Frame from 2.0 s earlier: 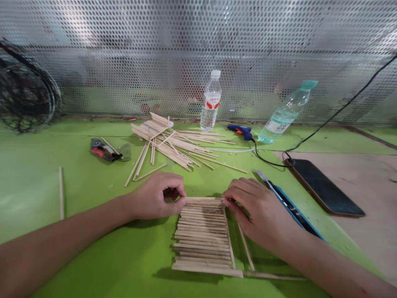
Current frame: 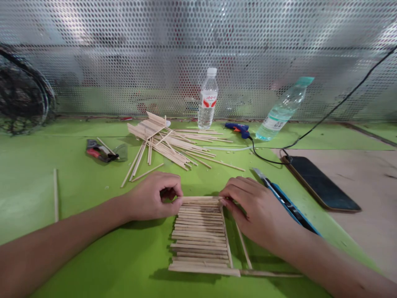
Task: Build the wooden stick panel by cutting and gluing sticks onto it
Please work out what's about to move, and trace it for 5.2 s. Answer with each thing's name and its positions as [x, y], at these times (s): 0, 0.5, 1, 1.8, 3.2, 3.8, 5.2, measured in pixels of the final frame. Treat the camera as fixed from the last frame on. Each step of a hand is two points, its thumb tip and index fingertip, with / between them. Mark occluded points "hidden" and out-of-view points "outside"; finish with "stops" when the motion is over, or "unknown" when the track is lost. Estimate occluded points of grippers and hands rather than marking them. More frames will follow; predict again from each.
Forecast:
left hand: [180, 200]/[176, 203] [179, 201]/[175, 203] [179, 200]/[176, 203] [179, 201]/[176, 203] [174, 203]/[175, 201] stops

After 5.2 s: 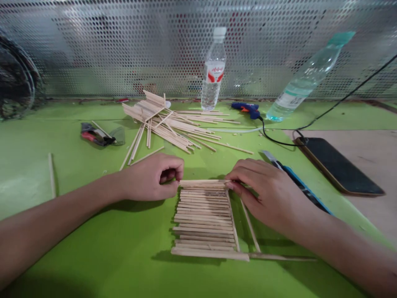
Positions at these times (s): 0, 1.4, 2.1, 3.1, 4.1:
left hand: [174, 186]/[173, 185] [184, 189]/[186, 183] [191, 189]/[187, 185] [189, 189]/[187, 184] [188, 183]/[185, 183]

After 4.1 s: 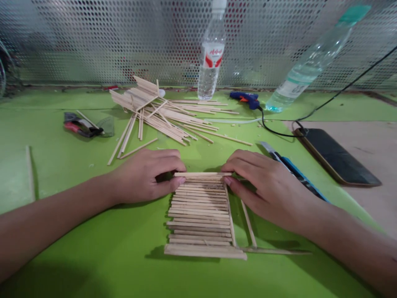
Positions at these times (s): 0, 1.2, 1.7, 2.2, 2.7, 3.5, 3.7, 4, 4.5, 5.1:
right hand: [228, 176]/[223, 176] [230, 174]/[223, 172] [236, 164]/[230, 166] [231, 173]/[225, 173] [231, 173]/[226, 174] stops

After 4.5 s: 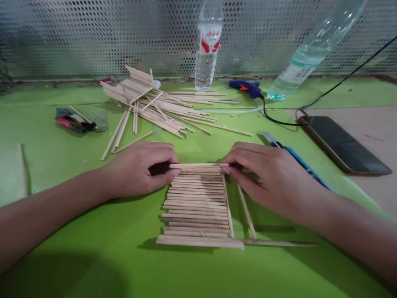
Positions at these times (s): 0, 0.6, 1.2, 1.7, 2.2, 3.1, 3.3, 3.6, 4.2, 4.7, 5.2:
left hand: [177, 169]/[172, 171] [177, 169]/[172, 171] [177, 170]/[172, 172] [177, 169]/[171, 172] [176, 169]/[177, 168] [176, 166]/[173, 169] [177, 165]/[181, 162] [178, 166]/[178, 168] [177, 165]/[180, 165] [177, 175]/[199, 166] [174, 168]/[190, 166]
right hand: [228, 164]/[223, 170] [228, 164]/[224, 169] [228, 164]/[223, 168] [227, 165]/[223, 168] [227, 165]/[223, 167] [226, 165]/[222, 167] [227, 166]/[220, 164] [227, 165]/[220, 166] [225, 164]/[220, 167] [228, 171]/[213, 167] [227, 170]/[211, 165]

